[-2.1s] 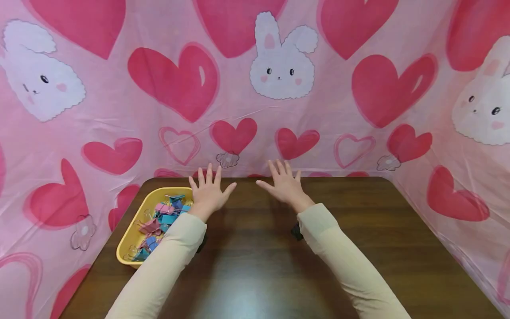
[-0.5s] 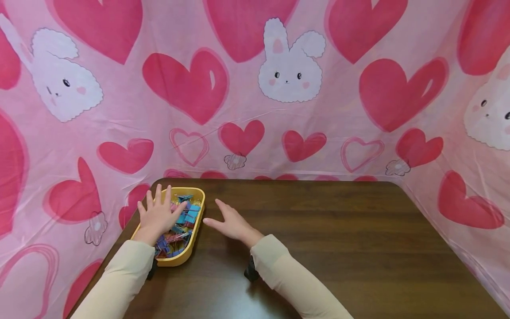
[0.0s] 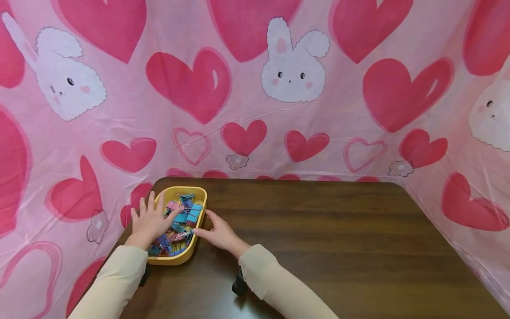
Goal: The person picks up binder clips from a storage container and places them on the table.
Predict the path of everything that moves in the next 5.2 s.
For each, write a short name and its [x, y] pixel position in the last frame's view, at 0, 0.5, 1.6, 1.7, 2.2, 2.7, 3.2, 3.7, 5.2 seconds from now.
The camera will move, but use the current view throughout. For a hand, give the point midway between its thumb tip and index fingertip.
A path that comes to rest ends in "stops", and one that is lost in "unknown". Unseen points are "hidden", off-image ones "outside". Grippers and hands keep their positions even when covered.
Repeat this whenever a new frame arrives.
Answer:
yellow plastic container: [172, 225] [172, 225] [173, 226] [174, 226] [186, 225] [203, 225] [221, 225] [240, 225] [254, 226]
left hand: [168, 204] [159, 212] [159, 222] [161, 221] [172, 221] [186, 220] [202, 224] [223, 225] unknown
right hand: [198, 222] [191, 228] [189, 231] [191, 231] [206, 230] [223, 229] [242, 229] [264, 230] [274, 205]

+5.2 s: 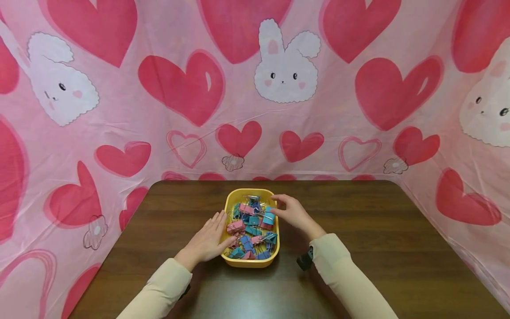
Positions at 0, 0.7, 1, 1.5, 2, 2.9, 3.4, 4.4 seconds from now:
teal binder clip: [269, 217] [268, 214] [268, 213] [269, 211] [275, 212] [289, 199] [291, 206] [291, 207]
right hand: [270, 206] [261, 215] [262, 217] [263, 216] [273, 209] [297, 196] [297, 203] [303, 191]

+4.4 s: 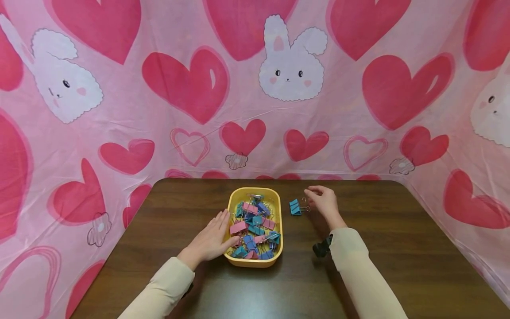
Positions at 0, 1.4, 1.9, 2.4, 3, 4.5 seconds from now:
teal binder clip: [257, 220] [257, 220] [258, 218] [264, 209] [286, 196] [316, 208]
right hand: [307, 191] [259, 214] [260, 213] [269, 202] [297, 186] [332, 204]

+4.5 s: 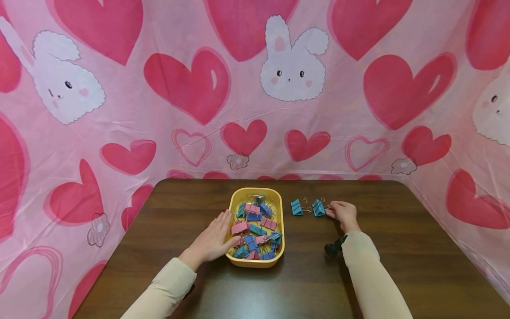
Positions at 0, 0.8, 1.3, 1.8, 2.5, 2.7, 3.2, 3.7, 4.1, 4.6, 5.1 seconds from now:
teal binder clip: [256, 229] [256, 229] [256, 229] [256, 229] [256, 229] [256, 229] [255, 229] [258, 222] [265, 211] [288, 201] [315, 191]
right hand: [333, 204] [339, 200] [326, 181] [291, 184] [257, 216] [255, 222] [255, 225] [260, 216] [270, 203] [295, 190] [327, 182]

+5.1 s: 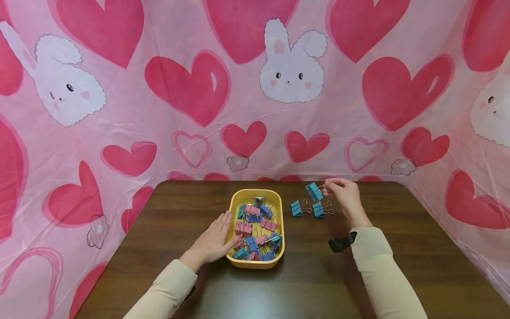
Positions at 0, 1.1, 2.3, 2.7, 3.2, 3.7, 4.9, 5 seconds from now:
teal binder clip: [314, 192] [340, 210] stops
right hand: [326, 183] [355, 206] [361, 195] [344, 178] [307, 177] [266, 195] [238, 225] [238, 225]

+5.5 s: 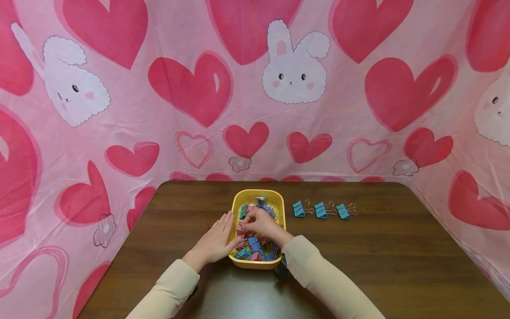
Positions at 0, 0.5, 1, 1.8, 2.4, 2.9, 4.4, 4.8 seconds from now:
pink binder clip: [242, 229] [245, 228] [257, 213] [303, 187] [337, 182] [360, 189] [362, 211] [362, 211]
right hand: [242, 229] [246, 221] [263, 202] [315, 178] [352, 175] [375, 183] [383, 201] [376, 180]

